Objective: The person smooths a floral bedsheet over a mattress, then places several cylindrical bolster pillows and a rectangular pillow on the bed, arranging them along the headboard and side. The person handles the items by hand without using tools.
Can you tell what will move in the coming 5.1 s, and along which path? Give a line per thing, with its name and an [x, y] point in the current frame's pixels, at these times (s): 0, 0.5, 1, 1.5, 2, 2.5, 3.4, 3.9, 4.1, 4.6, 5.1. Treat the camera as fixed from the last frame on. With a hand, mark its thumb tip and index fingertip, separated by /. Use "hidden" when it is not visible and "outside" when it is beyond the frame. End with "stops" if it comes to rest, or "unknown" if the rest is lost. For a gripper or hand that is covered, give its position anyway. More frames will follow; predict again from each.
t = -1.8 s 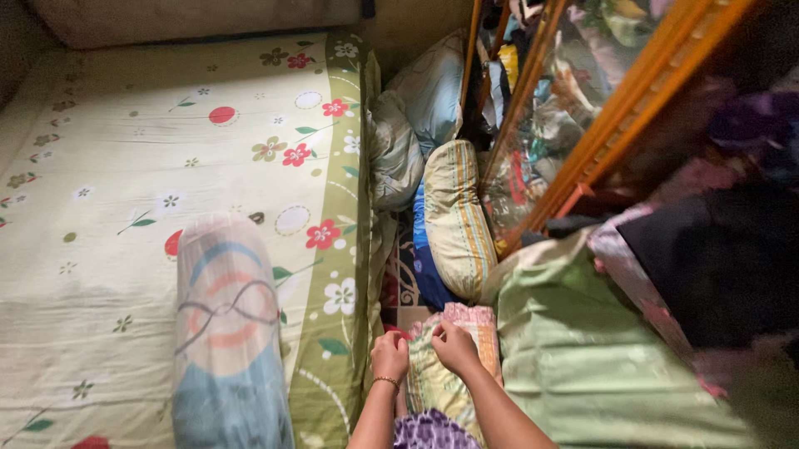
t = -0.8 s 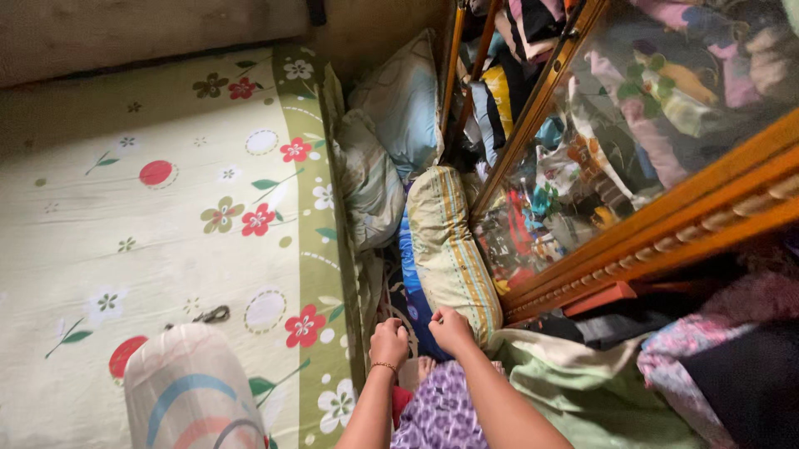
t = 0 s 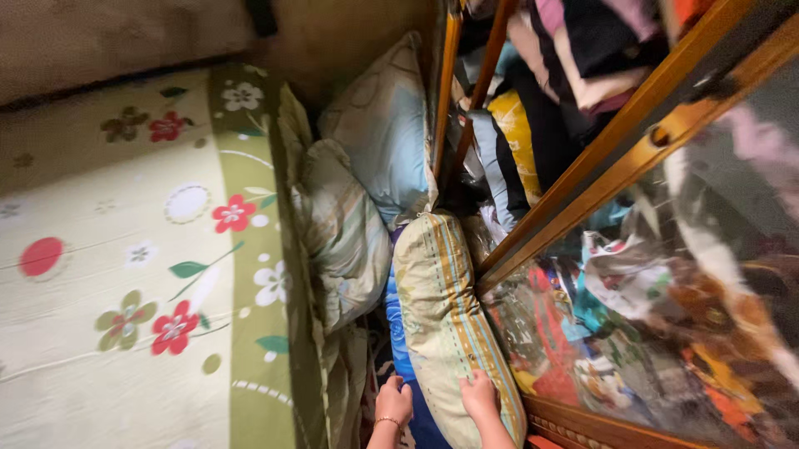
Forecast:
cream bolster with orange and green stripes: [449, 327] [449, 327] [452, 321] [428, 359] [333, 338] [218, 393] [248, 345] stops
blue and purple floral bolster: [396, 327] [396, 327] [396, 327] [396, 327] [396, 327] [396, 327] [396, 327] [396, 327] [396, 327] [452, 281] [438, 302]
left hand: [407, 385]/[401, 378] [425, 362]/[419, 355] [422, 381]/[414, 378] [381, 384]/[392, 390] [227, 425]/[239, 412] [163, 446]/outside [390, 363]/[378, 349] [425, 348]/[411, 348] [432, 344]/[420, 349] [441, 327]/[439, 325] [424, 323]/[425, 329]
right hand: [460, 376]/[474, 367] [482, 357]/[510, 347] [478, 351]/[484, 342] [437, 358]/[431, 342] [293, 410]/[279, 377] outside/[221, 435] [407, 369]/[416, 365] [456, 351]/[469, 346] [464, 349]/[480, 342] [460, 334]/[476, 330] [462, 333]/[474, 334]

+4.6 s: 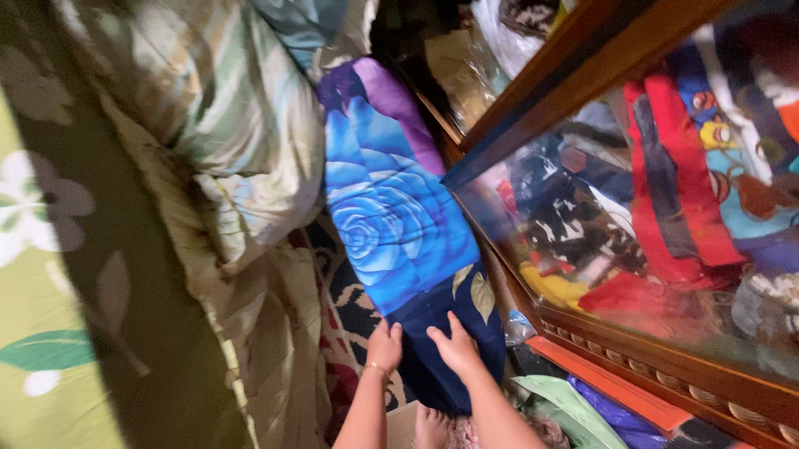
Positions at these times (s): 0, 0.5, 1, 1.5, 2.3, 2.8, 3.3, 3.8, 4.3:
blue and purple floral bolster: [406, 237] [388, 288] [386, 439] hidden hidden hidden outside outside hidden
left hand: [398, 321]/[395, 315] [366, 369]/[370, 374] outside unknown
right hand: [430, 328]/[452, 312] [437, 342]/[456, 333] [473, 430]/[461, 423] unknown

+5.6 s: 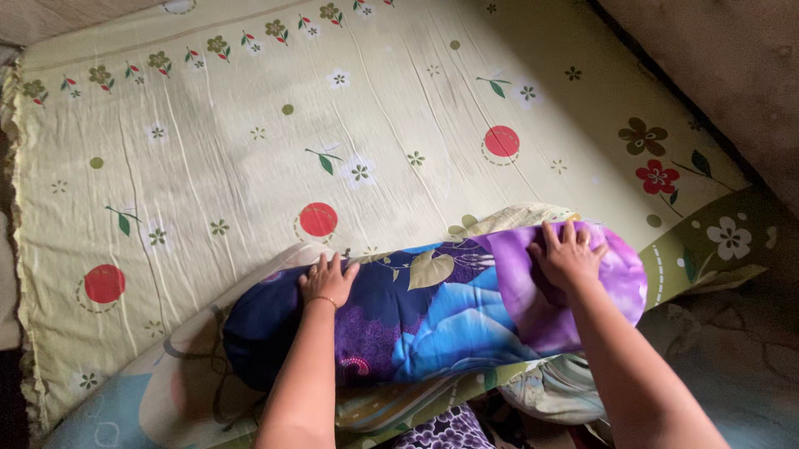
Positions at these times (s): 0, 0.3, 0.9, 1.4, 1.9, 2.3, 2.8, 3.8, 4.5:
blue and purple floral bolster: [434, 309] [440, 327] [447, 265] [444, 298] [431, 307] [423, 293] [439, 286] [535, 195] [587, 127]
left hand: [358, 266]/[340, 253] [349, 291]/[344, 292] [321, 328]/[318, 329] [354, 355]/[352, 358] [399, 313]/[374, 284] [363, 287]/[343, 264] [340, 278]/[336, 277] [429, 142]/[430, 140] [530, 55]/[531, 55]
right hand: [529, 246]/[547, 221] [544, 273]/[554, 261] [611, 256]/[615, 253] [483, 317]/[482, 278] [480, 281]/[485, 243] [515, 273]/[518, 227] [541, 259]/[547, 252] [679, 214]/[685, 209] [692, 183]/[696, 182]

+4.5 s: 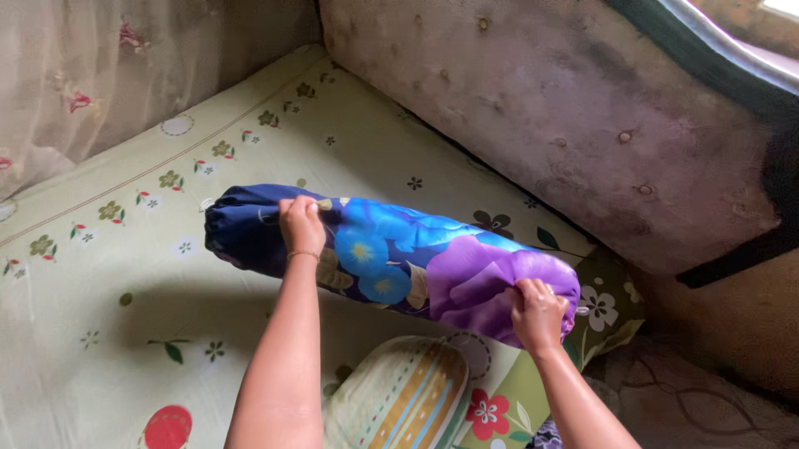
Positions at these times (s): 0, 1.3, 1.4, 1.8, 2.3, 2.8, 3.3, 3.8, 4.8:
blue and purple floral bolster: [390, 259] [410, 280] [409, 277] [407, 280] [407, 287] [406, 280] [400, 259] [367, 172] [331, 124]
left hand: [313, 203]/[314, 203] [400, 272]/[364, 275] [422, 282]/[384, 277] [401, 297]/[374, 282] [368, 278]/[351, 268] [344, 259]/[351, 244] [341, 198]/[342, 200] [316, 106]/[316, 106] [306, 80]/[299, 70]
right hand: [511, 290]/[516, 286] [487, 333]/[500, 289] [484, 333]/[495, 291] [479, 328]/[489, 286] [489, 326]/[504, 294] [499, 317]/[507, 310] [515, 277]/[520, 278] [456, 212]/[459, 213] [380, 146]/[381, 147]

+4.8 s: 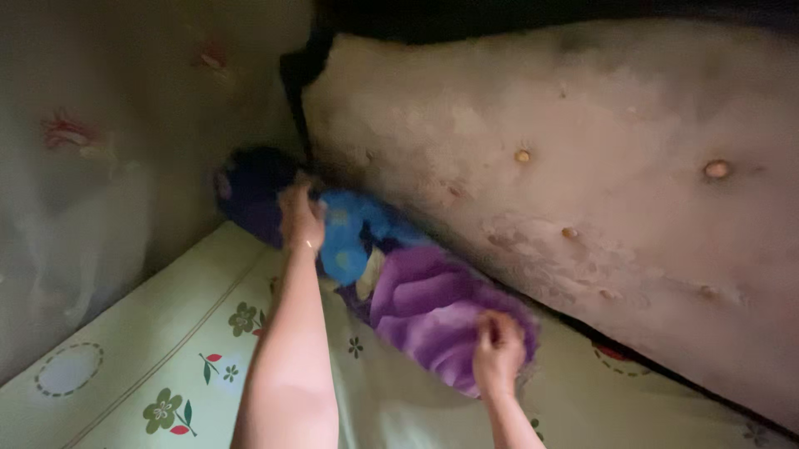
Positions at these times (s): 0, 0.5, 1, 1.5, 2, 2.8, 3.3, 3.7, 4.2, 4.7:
blue and purple floral bolster: [368, 262] [373, 268] [379, 273] [379, 278] [405, 271] stops
left hand: [321, 201]/[307, 183] [424, 284]/[397, 257] [500, 352]/[497, 332] [526, 372]/[522, 348] outside outside outside outside outside outside
right hand: [484, 319]/[483, 317] [520, 333]/[533, 317] [527, 345]/[529, 322] [535, 379]/[542, 355] outside outside outside outside outside outside

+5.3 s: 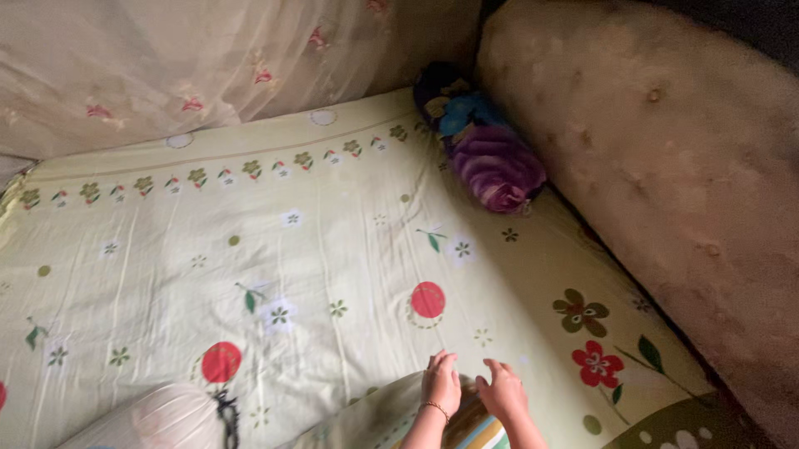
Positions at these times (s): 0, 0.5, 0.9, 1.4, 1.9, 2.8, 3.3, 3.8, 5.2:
white and light blue patterned bolster: [150, 424] [150, 424] [150, 424] outside outside outside [294, 446] outside outside
left hand: [453, 374]/[454, 359] [328, 386]/[324, 366] [232, 408]/[223, 388] outside/[169, 431] outside [373, 441]/[386, 422] outside/[347, 362] [282, 426]/[289, 408] outside/[263, 448]
right hand: [480, 379]/[487, 361] [372, 385]/[380, 365] [294, 395]/[303, 373] [250, 398]/[263, 387] [157, 412]/[174, 376] outside/[452, 425] outside/[407, 442] outside/[439, 435] outside/[303, 433]

